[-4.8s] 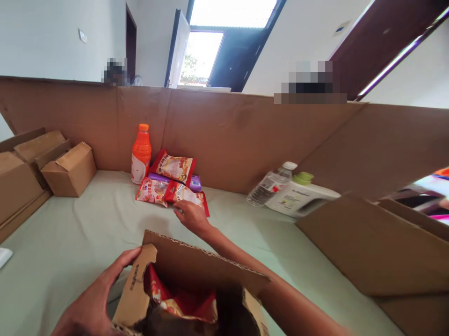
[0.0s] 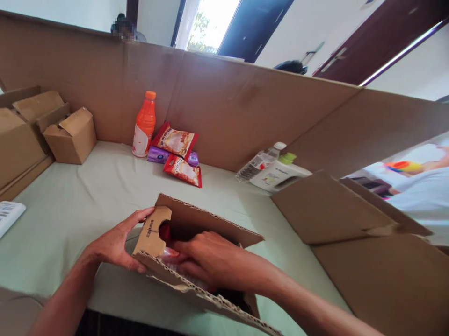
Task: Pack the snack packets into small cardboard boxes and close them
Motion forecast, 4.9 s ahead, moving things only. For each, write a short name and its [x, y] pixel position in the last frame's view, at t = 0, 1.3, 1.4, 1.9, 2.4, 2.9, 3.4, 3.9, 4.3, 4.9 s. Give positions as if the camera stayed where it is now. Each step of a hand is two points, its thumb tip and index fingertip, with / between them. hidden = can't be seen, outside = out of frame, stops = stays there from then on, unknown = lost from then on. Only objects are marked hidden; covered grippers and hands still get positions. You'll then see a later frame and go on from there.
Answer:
cardboard box with clear tape: [196, 269] [200, 267] [199, 268] [205, 264] [206, 267] [206, 266] [205, 263] [202, 262] [202, 261] [195, 258]
pink and white snack packet: [179, 263] [207, 264] [207, 264] [207, 264] [207, 264] hidden hidden hidden hidden hidden
left hand: [143, 280]/[153, 210] [146, 274]/[154, 210] [149, 269]/[154, 209] [145, 273]/[154, 219] [152, 249]/[156, 227] [150, 240]/[151, 212] [149, 241]/[159, 224] [150, 241]/[162, 227] [153, 244]/[163, 228] [155, 244]/[165, 229]
right hand: [177, 261]/[179, 262] [254, 281]/[242, 270] [244, 279]/[233, 269] [240, 268]/[230, 264] [275, 274]/[243, 260] [255, 262]/[248, 238] [246, 280]/[232, 259] [236, 274]/[215, 259] [237, 275]/[214, 258] [206, 260]/[182, 243]

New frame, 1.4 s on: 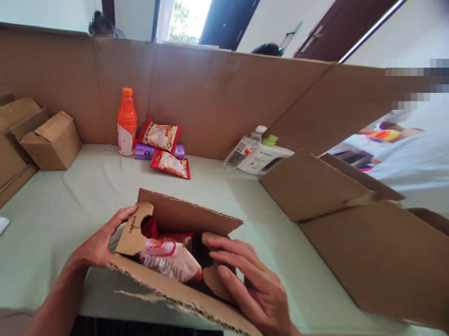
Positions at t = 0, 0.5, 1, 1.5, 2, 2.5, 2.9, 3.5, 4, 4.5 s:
cardboard box with clear tape: [180, 261] [184, 257] [185, 260] [184, 259] [185, 256] [183, 255] [182, 255] [176, 253] [177, 255] [180, 254]
left hand: [131, 269]/[137, 209] [125, 273]/[135, 218] [133, 248]/[138, 226] [131, 240]/[132, 212] [131, 241]/[140, 223] [132, 241]/[144, 225] [134, 244]/[145, 226] [135, 244]/[147, 227] [135, 246]/[147, 228] [136, 243]/[146, 221]
right hand: [222, 267]/[210, 259] [218, 257]/[208, 254] [248, 259]/[219, 249] [231, 250]/[222, 227] [224, 268]/[210, 249] [216, 263]/[195, 251] [217, 264]/[193, 250] [188, 253]/[163, 240] [207, 254]/[184, 246] [210, 257]/[187, 250]

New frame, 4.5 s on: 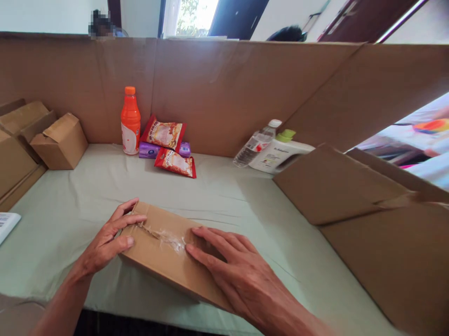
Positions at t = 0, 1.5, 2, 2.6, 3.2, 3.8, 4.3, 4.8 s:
cardboard box with clear tape: [179, 254] [184, 259] [184, 257] [149, 240] [54, 201] [33, 182] [21, 184] [57, 165]
left hand: [134, 241]/[146, 220] [134, 282]/[142, 215] [136, 284]/[141, 225] [102, 274]/[99, 223] [44, 219]/[17, 208] [34, 193]/outside [21, 198]/outside [30, 208]/outside
right hand: [210, 257]/[186, 250] [217, 263]/[193, 256] [220, 255]/[209, 234] [189, 226]/[182, 207] [168, 233]/[167, 220] unknown

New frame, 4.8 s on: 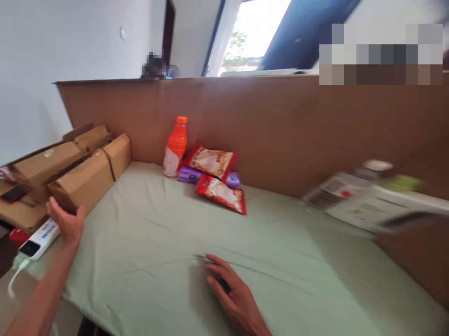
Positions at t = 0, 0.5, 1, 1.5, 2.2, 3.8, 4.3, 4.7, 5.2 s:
plain small cardboard box: hidden hidden hidden outside [320, 302] [231, 236] [224, 246] [212, 246] [220, 250]
large red-edged snack packet: [209, 161] [209, 161] [209, 161] [209, 161] [209, 161] hidden [259, 228] [218, 240] [218, 241]
left hand: [84, 205]/[53, 195] [156, 237]/[155, 224] [221, 326]/[238, 295] [217, 329]/[233, 301] [198, 292]/[183, 217] [178, 264]/[170, 209] [179, 265]/[172, 208] stops
right hand: [208, 275]/[201, 268] [204, 274]/[198, 262] [399, 299]/[390, 278] unknown

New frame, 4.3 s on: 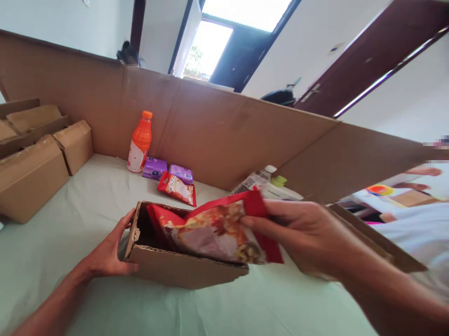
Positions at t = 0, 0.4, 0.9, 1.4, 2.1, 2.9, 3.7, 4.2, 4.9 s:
plain small cardboard box: [184, 252] [181, 255] [182, 257] [182, 260] [185, 262] stops
large red-edged snack packet: [214, 231] [178, 241] [177, 242] [179, 249] [172, 241] [167, 239] [157, 248] [162, 250] [175, 257]
left hand: [140, 271]/[134, 209] [139, 270]/[137, 209] [138, 270]/[137, 210] [138, 273]/[139, 212] [139, 272]/[139, 212] [139, 278]/[140, 213] [142, 279]/[143, 214] stops
right hand: [235, 220]/[228, 219] [199, 238]/[198, 246] [198, 246]/[198, 253] [205, 273]/[221, 276] [218, 246]/[209, 243] [178, 257]/[174, 248] [169, 252]/[167, 258] [175, 256]/[167, 256] [198, 253]/[186, 249]

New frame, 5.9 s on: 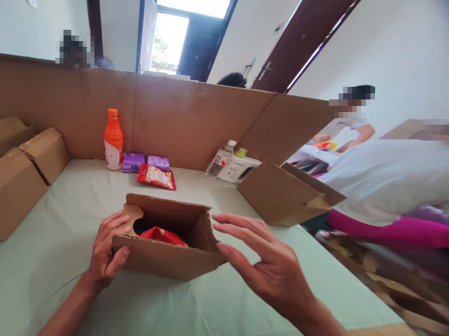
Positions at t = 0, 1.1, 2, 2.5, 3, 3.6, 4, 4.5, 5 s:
plain small cardboard box: [168, 243] [165, 239] [166, 240] [164, 241] [163, 246] [126, 235] [114, 233] stops
left hand: [126, 245]/[134, 230] [123, 235]/[123, 241] [123, 230]/[131, 212] [123, 233]/[133, 220] [132, 266]/[135, 223] [94, 264]/[88, 235] [88, 261]/[69, 222] [86, 262]/[80, 228] [84, 263]/[88, 230]
right hand: [218, 244]/[208, 233] [194, 245]/[200, 202] [193, 248]/[179, 226] [186, 243]/[176, 228] [193, 246]/[179, 229] [164, 215]/[160, 203] [142, 226]/[134, 206] [139, 228]/[133, 219] [129, 233]/[124, 219]

